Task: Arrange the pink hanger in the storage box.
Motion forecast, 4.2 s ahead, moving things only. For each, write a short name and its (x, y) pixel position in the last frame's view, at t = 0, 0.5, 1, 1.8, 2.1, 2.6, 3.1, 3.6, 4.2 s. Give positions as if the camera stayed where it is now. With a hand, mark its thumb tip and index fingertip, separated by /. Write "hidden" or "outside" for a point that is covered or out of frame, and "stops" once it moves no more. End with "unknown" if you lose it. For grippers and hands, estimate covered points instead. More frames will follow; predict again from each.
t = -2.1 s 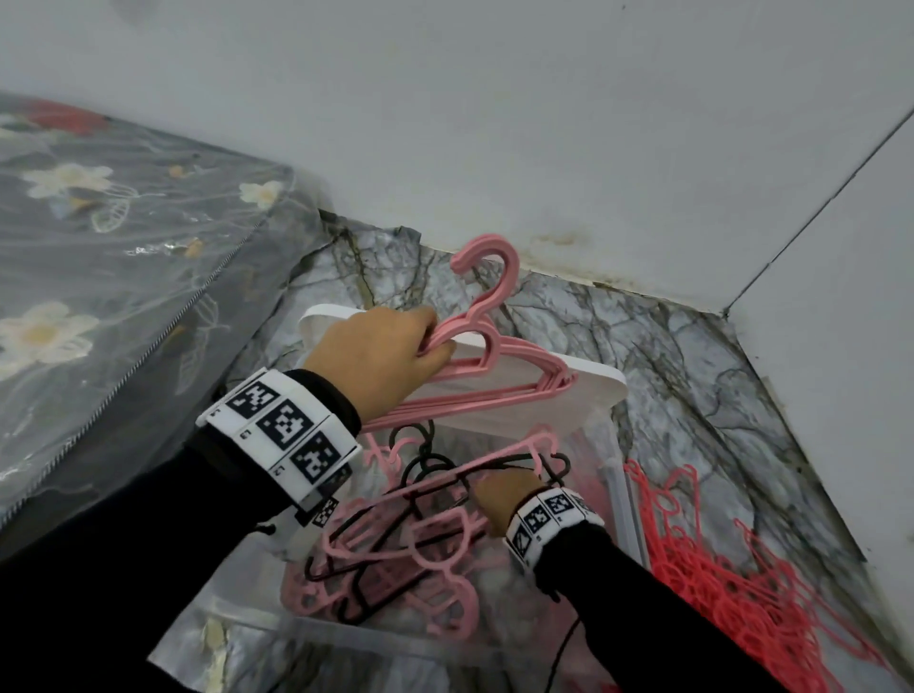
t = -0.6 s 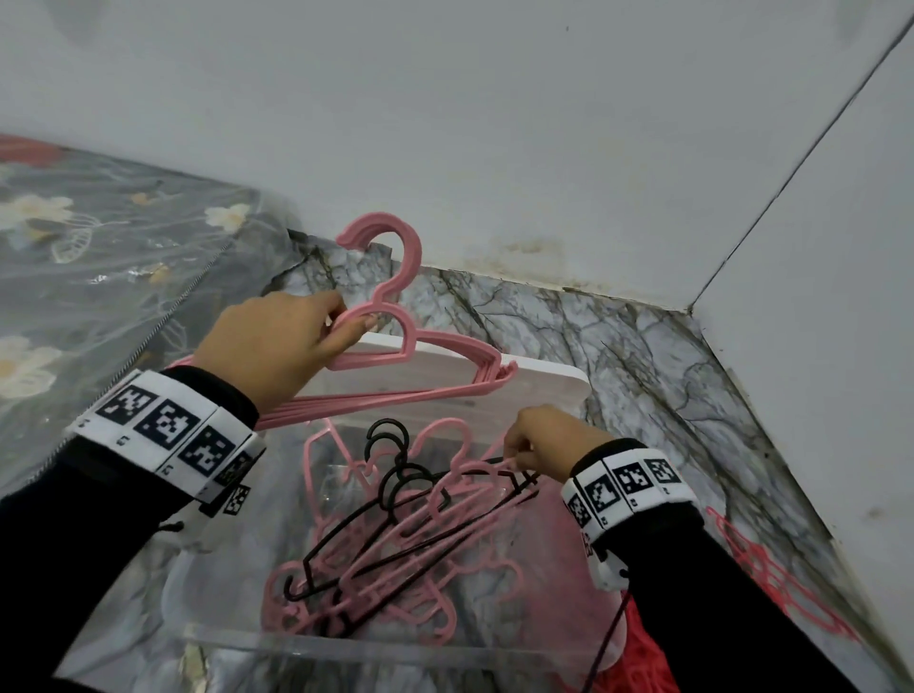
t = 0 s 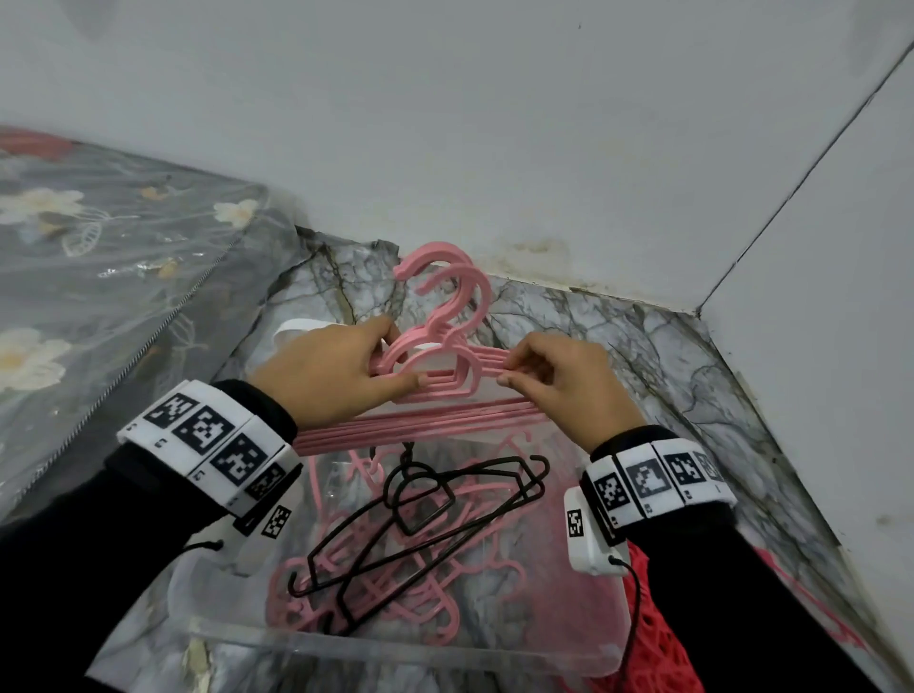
stack of pink hangers: (426, 379) (420, 362) (418, 351) (391, 344) (410, 352) (417, 367) (422, 363) (421, 351) (411, 352)
black hanger: (417, 514) (407, 510) (411, 512) (439, 477) (446, 389) (418, 369) (424, 364) (423, 350) (414, 351)
black hanger: (431, 534) (431, 534) (431, 534) (431, 534) (431, 534) (431, 534) (423, 525) (422, 536) (431, 412)
left hand: (432, 375)/(390, 362) (400, 349)/(384, 347) (403, 340)/(388, 337) (402, 337)/(357, 328) (420, 342)/(373, 341) (406, 347)/(380, 340) (404, 355)/(384, 342) (431, 344)/(383, 336) (429, 367)/(380, 335)
right hand: (498, 374)/(506, 370) (498, 479)/(484, 471) (468, 479)/(457, 464) (501, 426)/(494, 424) (516, 378)/(514, 379) (502, 392)/(506, 392) (469, 486)/(455, 463) (448, 489)/(439, 483) (479, 387)/(473, 382)

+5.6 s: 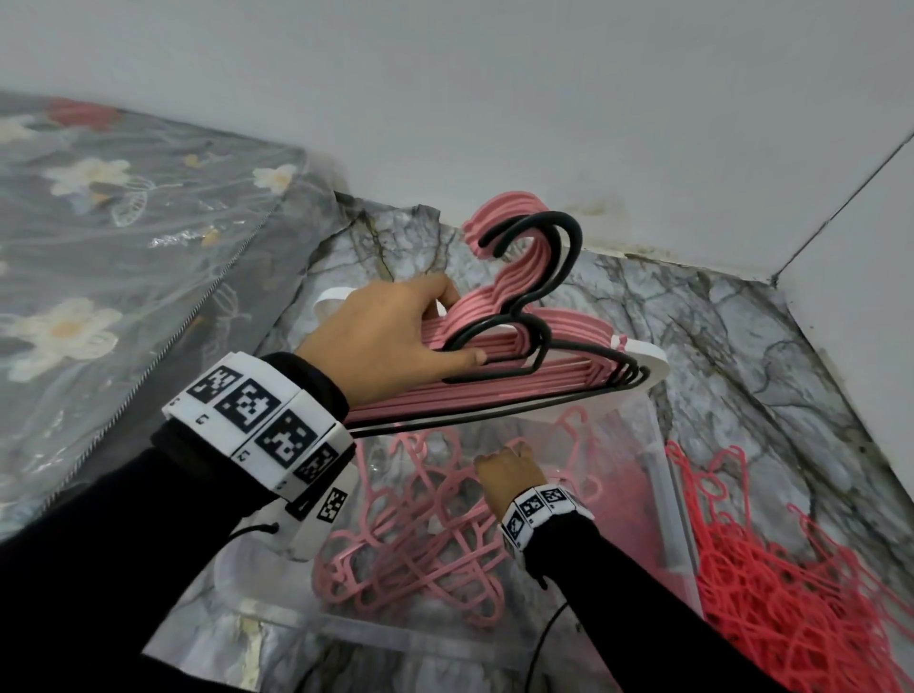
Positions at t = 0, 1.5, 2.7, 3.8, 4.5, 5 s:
stack of pink hangers: (488, 353) (474, 334) (489, 346) (483, 319) (464, 309) (496, 328)
pink hanger: (457, 522) (514, 364) (507, 359) (502, 327) (477, 314) hidden
pink hanger: hidden (441, 546) (413, 517) (427, 525) (508, 396) (517, 342)
left hand: (489, 354)/(453, 321) (489, 336)/(432, 311) (495, 349)/(454, 319) (497, 319)/(441, 301) (475, 307)/(421, 279) (503, 343)/(447, 301)
right hand: (500, 481)/(490, 472) (555, 346)/(562, 333) (382, 535)/(371, 528) (416, 476)/(413, 479) (545, 367)/(561, 355) (551, 312)/(571, 318)

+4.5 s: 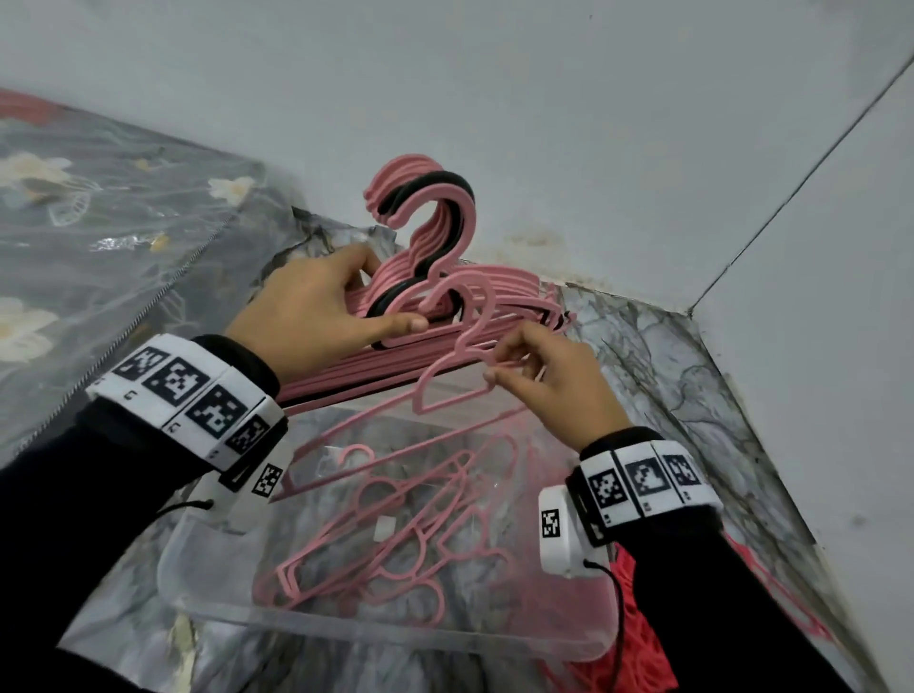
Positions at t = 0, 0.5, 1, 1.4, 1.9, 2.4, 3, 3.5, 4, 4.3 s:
stack of pink hangers: (414, 321) (441, 339) (458, 372) (468, 363) (438, 354) (455, 349) (468, 367) (468, 341) (467, 334) (456, 316)
pink hanger: (450, 397) (458, 350) (467, 377) (481, 370) (445, 357) hidden hidden hidden hidden hidden
pink hanger: (443, 522) (443, 522) (443, 522) (443, 522) (443, 522) (446, 518) (430, 532) (449, 539) (431, 497) (469, 489)
left hand: (424, 319)/(378, 294) (446, 351)/(400, 314) (459, 375)/(426, 344) (413, 361)/(417, 326) (418, 377)/(371, 339) (433, 342)/(376, 346) (456, 379)/(404, 360) (457, 345)/(395, 342) (455, 342)/(381, 336) (438, 320)/(367, 322)
right hand: (483, 374)/(496, 364) (489, 327)/(505, 333) (518, 369)/(493, 325) (542, 355)/(514, 331) (550, 405)/(574, 380) (492, 500)/(485, 494) (472, 516)/(466, 506) (497, 536)/(480, 513) (458, 490)/(455, 461) (493, 456)/(499, 457)

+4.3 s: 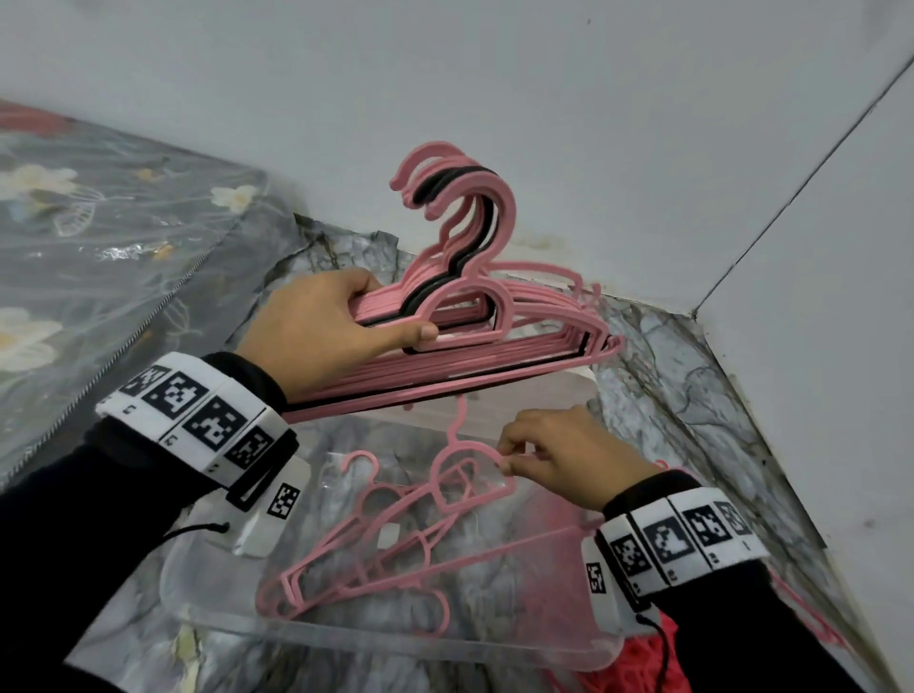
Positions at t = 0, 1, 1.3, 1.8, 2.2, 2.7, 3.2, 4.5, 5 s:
stack of pink hangers: (457, 323) (463, 361) (454, 353) (451, 351) (456, 347) (457, 345) (459, 344) (433, 330) (451, 355)
pink hanger: (471, 497) (481, 371) (464, 359) hidden hidden hidden hidden hidden hidden
pink hanger: (397, 554) (397, 554) (397, 554) (399, 553) (398, 557) (390, 527) (375, 505) (470, 408) (501, 404)
left hand: (438, 327)/(367, 329) (442, 375)/(393, 354) (423, 364)/(385, 348) (410, 361)/(381, 344) (412, 352)/(389, 333) (411, 353)/(387, 334) (416, 349)/(395, 327) (395, 340)/(364, 319) (419, 377)/(392, 339)
right hand: (496, 462)/(502, 464) (521, 356)/(523, 352) (498, 384)/(523, 400) (424, 511)/(426, 508) (432, 529)/(428, 516) (420, 500)/(418, 494) (439, 489)/(421, 484) (524, 398)/(525, 395) (557, 378)/(560, 372)

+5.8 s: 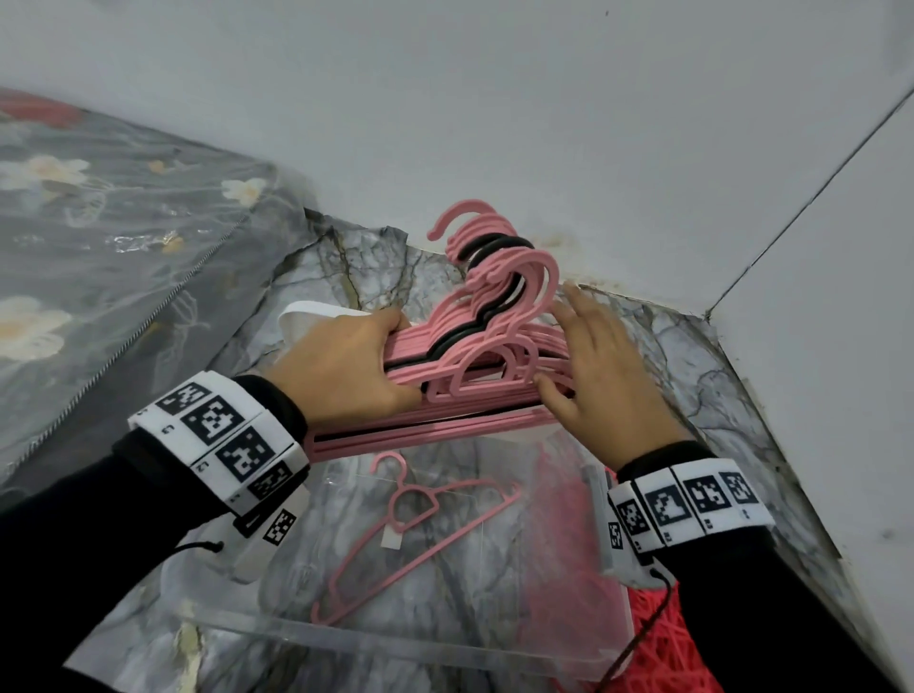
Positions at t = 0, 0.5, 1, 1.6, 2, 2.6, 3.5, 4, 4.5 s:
stack of pink hangers: (474, 369) (476, 374) (438, 347) (444, 334) (447, 336) (460, 351) (505, 411) (478, 450) (447, 486)
pink hanger: (493, 383) (498, 385) (457, 361) (468, 344) (470, 345) (474, 357) hidden hidden hidden
pink hanger: (417, 526) (417, 526) (417, 526) (414, 509) (402, 520) (485, 477) (544, 447) hidden hidden
left hand: (427, 386)/(409, 353) (415, 384)/(408, 360) (367, 356)/(367, 334) (390, 352)/(387, 325) (398, 353)/(384, 327) (446, 398)/(387, 333) (457, 427)/(426, 394) (414, 411)/(415, 400) (345, 447)/(362, 445)
right hand: (539, 376)/(550, 308) (568, 383)/(541, 345) (541, 506)/(563, 486) (448, 502)/(438, 484) (435, 498)/(437, 498) (526, 439)/(522, 431) (560, 405)/(539, 357) (518, 413)/(501, 394) (485, 480)/(479, 469)

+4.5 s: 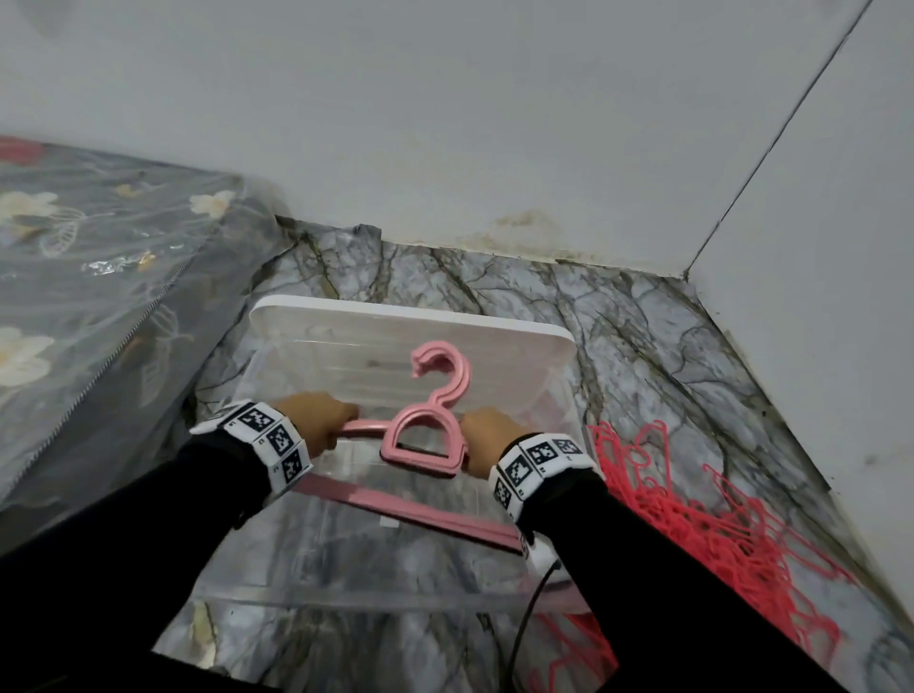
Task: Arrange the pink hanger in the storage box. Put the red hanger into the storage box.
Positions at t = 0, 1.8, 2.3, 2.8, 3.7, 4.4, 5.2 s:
stack of pink hangers: (423, 450) (417, 514) (421, 510) (418, 507) (355, 478) stops
pile of red hangers: (707, 550) (707, 550) (707, 550) (707, 550) (707, 550) (699, 601) (688, 591)
left hand: (326, 429)/(344, 427) (389, 476)/(392, 466) (379, 459)/(380, 455) (364, 467)/(365, 456) (643, 415)/(616, 398) (686, 530)/(649, 464) (682, 565)/(643, 552)
right hand: (463, 444)/(458, 436) (441, 507)/(443, 497) (438, 499)/(440, 487) (449, 494)/(452, 490) (690, 434)/(708, 416) (729, 624)/(788, 619) (751, 616)/(744, 610)

